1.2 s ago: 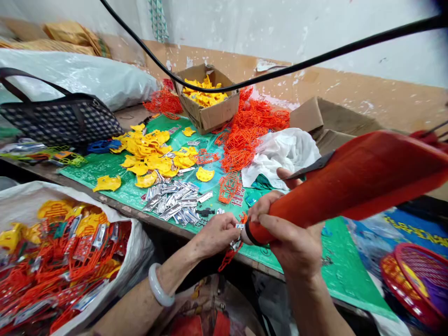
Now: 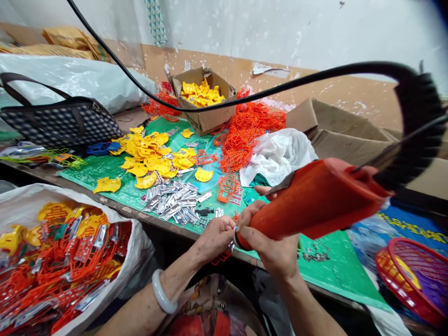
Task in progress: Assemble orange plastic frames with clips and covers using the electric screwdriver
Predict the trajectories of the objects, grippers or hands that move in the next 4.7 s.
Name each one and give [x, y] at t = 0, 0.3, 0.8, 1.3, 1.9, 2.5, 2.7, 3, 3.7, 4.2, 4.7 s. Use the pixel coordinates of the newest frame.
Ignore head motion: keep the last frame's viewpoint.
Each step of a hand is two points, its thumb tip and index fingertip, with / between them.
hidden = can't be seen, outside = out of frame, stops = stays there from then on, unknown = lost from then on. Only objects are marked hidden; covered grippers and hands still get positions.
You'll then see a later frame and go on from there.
red electric screwdriver: [315, 201] [351, 191] [338, 177] [332, 172] [321, 136] stops
orange plastic frame with teal piece: [225, 250] [233, 237] [249, 236] [225, 239] [210, 255] [194, 226] [198, 223] [200, 225] [195, 226] [187, 234] [177, 220]
silver clip: [204, 197] [204, 197] [204, 197] [204, 197] [204, 197] [202, 193] [212, 193] [209, 200] [206, 206] [212, 199] [200, 207]
left hand: [245, 230]/[240, 234] [242, 226]/[239, 228] [240, 246]/[238, 241] [217, 224]/[225, 226] [203, 244]/[210, 228] [183, 232]/[191, 214] [188, 214]/[191, 207] [190, 213]/[196, 206] [191, 229]/[195, 210] [179, 228]/[183, 215] [178, 217]/[177, 203]
right hand: [242, 223]/[248, 220] [271, 214]/[283, 199] unknown

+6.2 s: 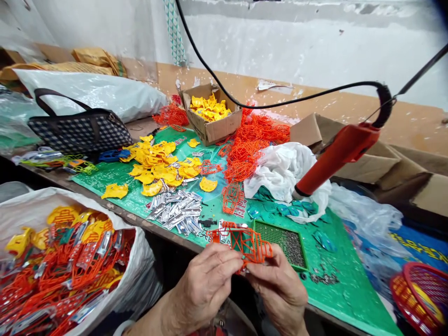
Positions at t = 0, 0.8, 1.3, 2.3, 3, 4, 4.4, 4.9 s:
orange plastic frame with teal piece: [242, 245] [241, 240] [242, 239] [242, 243] [243, 246] [241, 250] [241, 256] [233, 260]
silver clip: hidden hidden hidden hidden hidden [237, 267] [245, 264] [236, 249]
left hand: [226, 274]/[252, 260] [223, 259]/[234, 252] [224, 255]/[235, 258] [228, 257]/[236, 267] [234, 261]/[241, 260] [229, 264]/[236, 273] [246, 277]/[249, 294] [245, 252]/[253, 254]
right hand: [247, 275]/[249, 271] [246, 261]/[241, 254] [246, 263]/[244, 253] [249, 267]/[243, 258] [249, 266]/[246, 260] [240, 270]/[235, 269] [240, 266]/[233, 275] [335, 169]/[367, 149]

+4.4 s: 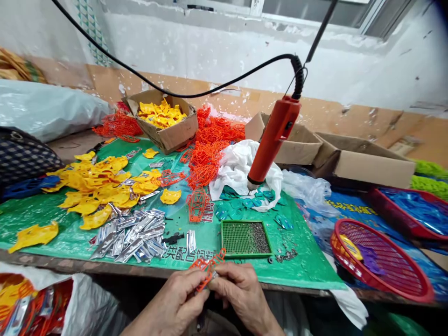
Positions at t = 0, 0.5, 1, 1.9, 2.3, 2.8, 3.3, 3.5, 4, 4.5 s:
red electric screwdriver: [273, 142] [273, 142] [269, 163] [279, 187] [278, 189] [278, 190] [280, 189] [288, 184] [302, 220] [294, 227]
orange plastic frame with teal piece: [208, 268] [199, 276] [195, 251] [207, 272] [209, 275] [216, 287] [227, 300] [223, 302] [217, 313] [213, 317]
silver clip: [212, 275] [202, 262] [204, 264] [208, 266] [212, 265] [218, 277] [225, 290] [224, 289] [222, 298] [219, 299]
left hand: [213, 289]/[219, 306] [209, 263]/[221, 261] [202, 268]/[211, 255] [213, 266]/[220, 262] [219, 265]/[223, 263] [225, 279]/[227, 281] [234, 294]/[236, 294] [234, 297]/[239, 297] [230, 303]/[240, 290] [229, 300]/[237, 290]
right hand: [206, 281]/[202, 292] [274, 163]/[294, 142] [242, 190]/[245, 174] [249, 201]/[255, 200] [250, 203]/[256, 201] [250, 203]/[257, 200] [251, 203]/[257, 202] [256, 201]/[261, 200] [261, 250]/[271, 197] [252, 258]/[263, 210]

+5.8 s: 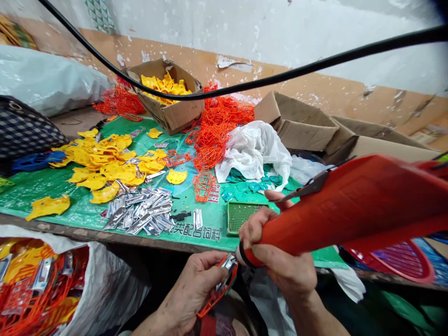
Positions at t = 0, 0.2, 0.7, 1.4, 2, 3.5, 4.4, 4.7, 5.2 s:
red electric screwdriver: hidden hidden [322, 165] [307, 164] [304, 165] hidden hidden hidden hidden
orange plastic frame with teal piece: [219, 287] [219, 279] [219, 255] [221, 253] [221, 255] [221, 258] [218, 258] [220, 254] [216, 261]
silver clip: [226, 269] [224, 258] [218, 243] [219, 241] [219, 244] [221, 245] [219, 246] [218, 246] [204, 260]
left hand: [236, 270]/[243, 266] [233, 260]/[240, 257] [225, 240]/[222, 236] [226, 240]/[221, 238] [229, 232]/[218, 241] [227, 241]/[221, 238] [226, 238]/[218, 241] [228, 236]/[221, 239] [210, 264]/[214, 238]
right hand: [254, 244]/[269, 194] [273, 230]/[291, 179] [269, 184]/[275, 184] [262, 184]/[268, 184] [262, 185]/[269, 183] [234, 227]/[252, 179] [227, 236]/[234, 234] [245, 229]/[262, 186] [254, 212]/[258, 211]

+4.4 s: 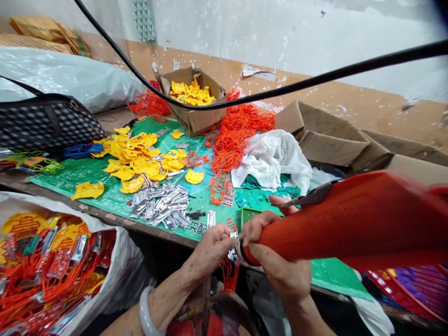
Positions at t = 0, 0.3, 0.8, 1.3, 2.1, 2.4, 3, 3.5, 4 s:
red electric screwdriver: hidden hidden [365, 229] hidden [336, 160] [315, 141] stops
orange plastic frame with teal piece: [231, 260] [234, 256] [229, 263] [199, 298] [185, 280] [198, 260] [193, 248] [187, 248] [204, 251]
silver clip: [232, 248] [233, 248] [217, 260] [180, 300] [168, 280] [183, 262] [177, 253] [173, 252] hidden
yellow plastic cover: [195, 176] [195, 176] [195, 176] [195, 176] [195, 176] [195, 176] [190, 177] [204, 185] [209, 226]
left hand: [240, 242]/[232, 244] [243, 240]/[235, 242] [223, 264]/[228, 240] [202, 277]/[211, 264] [191, 258]/[195, 253] [202, 242]/[207, 235] [195, 227]/[201, 223] [187, 234]/[194, 217] [212, 235]/[218, 210]
right hand: [247, 239]/[253, 239] [268, 236]/[288, 195] [273, 220]/[277, 220] [266, 223]/[274, 218] [282, 183]/[320, 171] [256, 193]/[253, 189] [189, 186]/[190, 180] [211, 192]/[201, 190] [212, 228]/[202, 211]

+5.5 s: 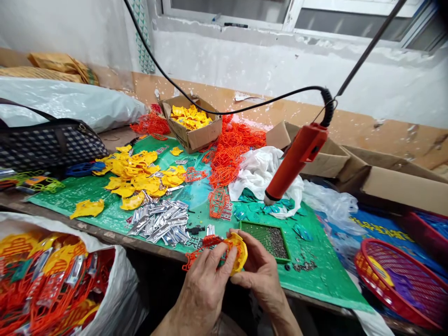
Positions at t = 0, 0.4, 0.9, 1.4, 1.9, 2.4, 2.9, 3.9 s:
red electric screwdriver: [295, 162] [295, 162] [295, 162] [295, 162] [295, 162] [309, 146] [319, 166] [311, 197]
orange plastic frame with teal piece: [209, 254] [207, 254] [219, 274] [220, 296] [218, 304] [237, 307] [240, 306] [240, 311]
silver clip: hidden hidden hidden [204, 304] [202, 309] [221, 309] [225, 307] [225, 313]
yellow plastic cover: [237, 252] [234, 252] [229, 254] [221, 254] [220, 258] [245, 267] [245, 265] [243, 269]
left hand: [221, 273]/[238, 248] [220, 273]/[235, 249] [219, 281]/[241, 265] [223, 284]/[231, 264] [232, 270]/[235, 274] [247, 275]/[246, 282] [247, 275]/[248, 281] [246, 278]/[247, 286]
right hand: [234, 284]/[240, 235] [230, 284]/[238, 236] [221, 276]/[229, 238] [217, 242]/[215, 246] [224, 251]/[224, 242] [294, 164]/[307, 151] [280, 185]/[286, 169] [276, 208]/[281, 208]

